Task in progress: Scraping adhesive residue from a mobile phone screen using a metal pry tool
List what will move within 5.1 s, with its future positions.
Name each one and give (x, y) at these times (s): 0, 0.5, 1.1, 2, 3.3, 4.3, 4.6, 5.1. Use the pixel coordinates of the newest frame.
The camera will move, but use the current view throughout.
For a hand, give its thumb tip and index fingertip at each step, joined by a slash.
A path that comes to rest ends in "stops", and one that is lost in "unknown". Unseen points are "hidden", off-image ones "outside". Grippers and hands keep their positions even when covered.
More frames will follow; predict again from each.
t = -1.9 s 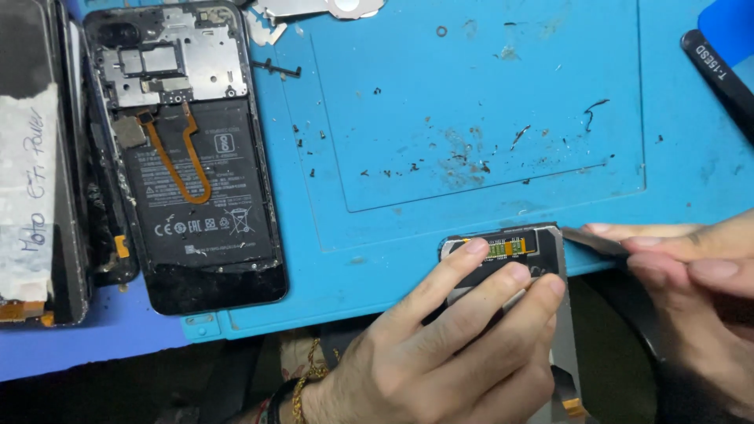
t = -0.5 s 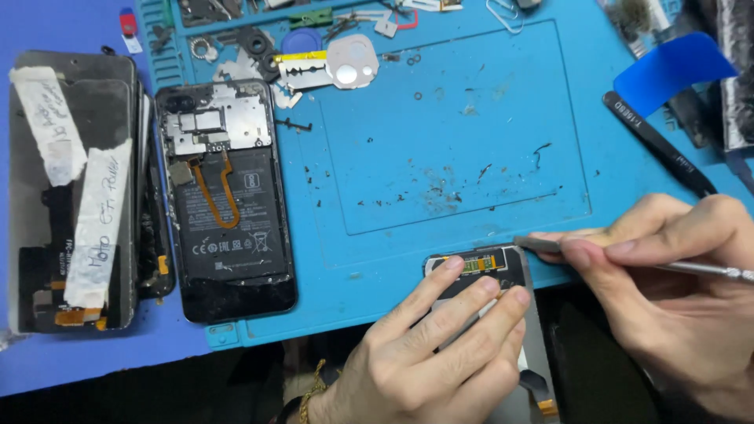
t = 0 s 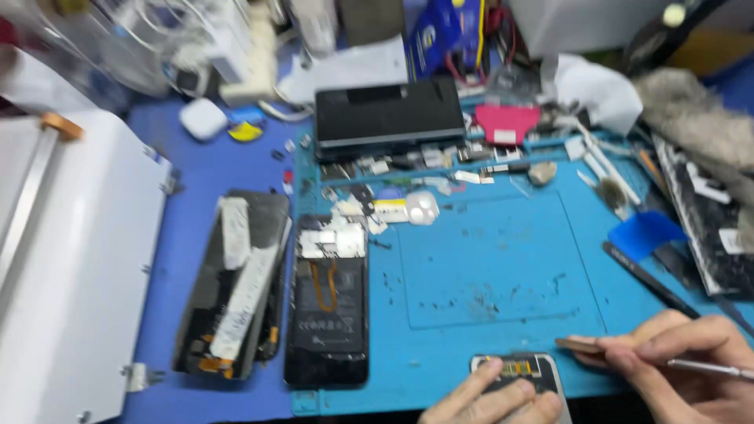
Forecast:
metal pry tool: (672, 363) (663, 365) (675, 370) (642, 370) hidden (654, 372) stops
phone screen panel with orange flex cable: (518, 398) (516, 379) (522, 417) (518, 408) (516, 401) (515, 406) stops
right hand: (613, 347)/(643, 355) (594, 343)/(600, 354) (605, 358)/(637, 371) (674, 360)/(646, 365) unknown

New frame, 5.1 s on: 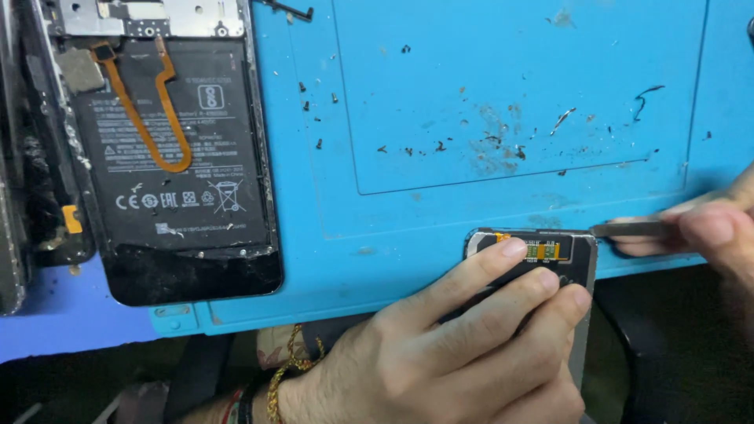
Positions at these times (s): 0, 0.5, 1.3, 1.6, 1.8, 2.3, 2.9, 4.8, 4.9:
metal pry tool: (650, 228) (644, 227) (646, 227) (638, 224) (642, 227) (637, 225) (632, 225) hidden hidden
phone screen panel with orange flex cable: (525, 332) (525, 342) (550, 359) (546, 358) stops
left hand: (569, 336)/(552, 357) (568, 334)/(546, 373) (598, 371)/(582, 369) (589, 365)/(587, 365) (589, 363)/(579, 370) (587, 349)/(566, 372) (592, 360)/(566, 379) (591, 393)/(574, 368) (586, 402)/(574, 363)
right hand: (681, 207)/(637, 224) (657, 196)/(642, 238) (670, 203)/(718, 193) (679, 202)/(715, 202) (673, 200)/(735, 193) (653, 204)/(701, 207) (661, 200)/(715, 206) unknown

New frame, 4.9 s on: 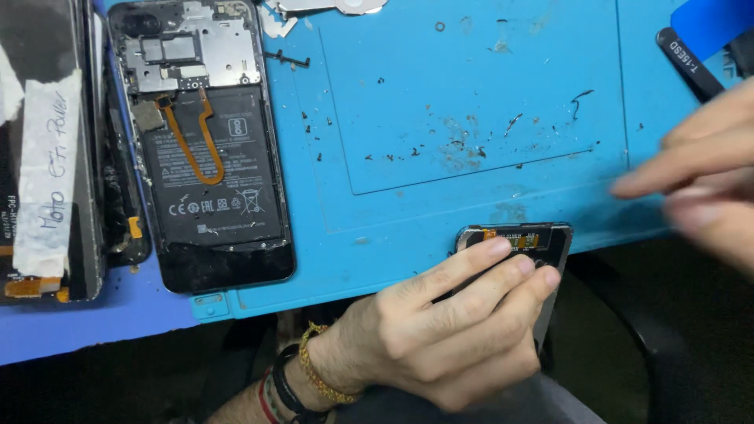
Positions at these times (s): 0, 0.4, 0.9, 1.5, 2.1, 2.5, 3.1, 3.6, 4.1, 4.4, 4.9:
metal pry tool: hidden (584, 205) (573, 197) (703, 116) (645, 213) (608, 235) (587, 241) (601, 230) (608, 232) (606, 233) (615, 233)
left hand: (532, 335)/(534, 319) (532, 347)/(533, 331) (536, 346)/(539, 330) (544, 319)/(545, 323) (549, 300)/(541, 320) (541, 306)/(539, 318) (540, 308)/(538, 320) (539, 307)/(542, 314) (537, 303)/(535, 325) (540, 295)/(533, 322) (541, 296)/(535, 320)
right hand: (622, 216)/(588, 182) (552, 225)/(551, 213) (573, 207)/(574, 209) (645, 154)/(636, 137) (684, 201)/(660, 203) (670, 241)/(603, 233) (656, 264)/(597, 243) (648, 227)/(604, 229) (660, 232)/(613, 230) (648, 235)/(615, 235) (675, 229)/(618, 233)

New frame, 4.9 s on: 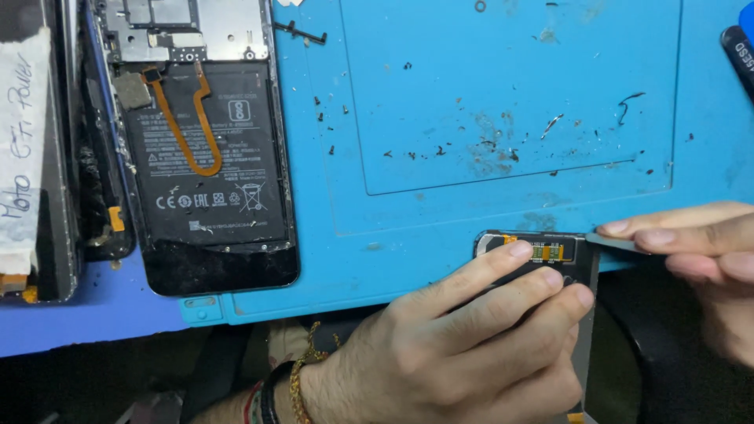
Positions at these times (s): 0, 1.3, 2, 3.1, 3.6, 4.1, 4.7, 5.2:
metal pry tool: (634, 246) (618, 245) (620, 242) (616, 241) (625, 241) (648, 245) (570, 252) (570, 254)
phone screen panel with orange flex cable: (530, 334) (535, 341) (539, 341) (538, 343) (534, 344) (537, 352) (542, 357) (545, 358)
left hand: (571, 327)/(560, 349) (571, 332)/(562, 356) (575, 335)/(562, 357) (577, 342)/(567, 352) (574, 338)/(569, 350) (577, 376)/(569, 355) (582, 375)/(583, 354) (579, 367)/(577, 360)
right hand: (702, 248)/(635, 245) (699, 260)/(625, 245) (660, 247)/(618, 241) (658, 237)/(618, 240) (681, 227)/(629, 234) (612, 232)/(579, 202) (660, 244)/(599, 207) (614, 245)/(599, 215)

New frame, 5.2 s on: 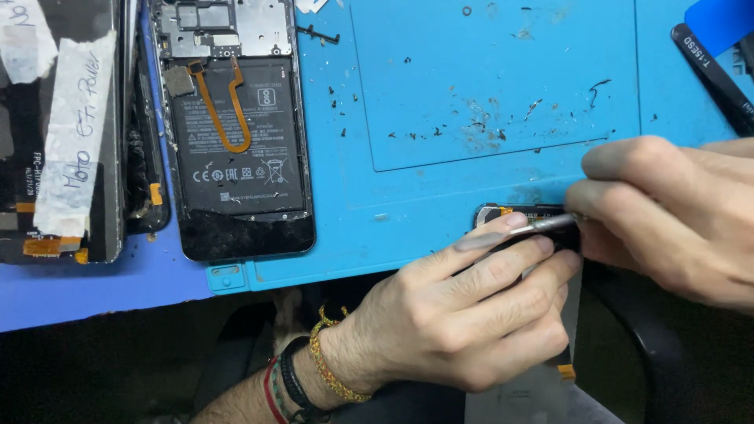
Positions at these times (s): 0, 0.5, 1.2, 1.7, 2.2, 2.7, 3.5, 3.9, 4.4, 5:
metal pry tool: (548, 224) (606, 204) (653, 188) (610, 194) (603, 192) (615, 197) (614, 196) (604, 196) (611, 199) (614, 195)
phone screen panel with orange flex cable: (525, 304) (521, 296) (527, 288) stops
left hand: (551, 302)/(554, 307) (554, 294)/(556, 299) (562, 282)/(556, 294) (556, 283)/(551, 302) (554, 284)/(551, 304) (554, 278)/(550, 303) (556, 281)/(548, 305) (551, 274)/(547, 306) (551, 280)/(549, 305) (554, 279)/(549, 301)
right hand: (583, 211)/(570, 189) (645, 168)/(680, 139) (661, 175)/(631, 172) (648, 155)/(630, 179) (636, 165)/(627, 175) (645, 164)/(618, 182) (646, 162)/(621, 182) (635, 163)/(615, 184) (643, 168)/(615, 184) (640, 166)/(621, 177)

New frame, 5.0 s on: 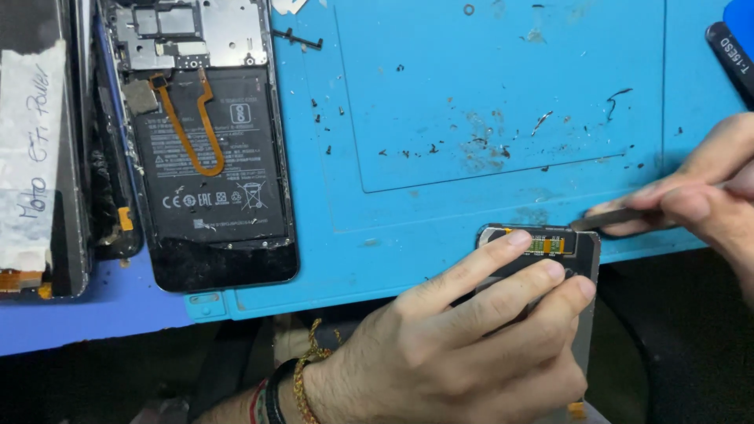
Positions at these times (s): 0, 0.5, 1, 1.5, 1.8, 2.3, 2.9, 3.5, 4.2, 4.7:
metal pry tool: (634, 213) (623, 210) (641, 225) (638, 240) (628, 233) (629, 234) (627, 230) (626, 231) (625, 232) (634, 232)
right hand: (666, 184)/(642, 192) (661, 181)/(672, 178) (718, 215)/(643, 214) (689, 241)/(648, 242) (671, 226)/(619, 227) (668, 248)/(622, 235) (668, 215)/(621, 228) (663, 215)/(621, 231) (663, 219)/(624, 234) (673, 237)/(632, 236)

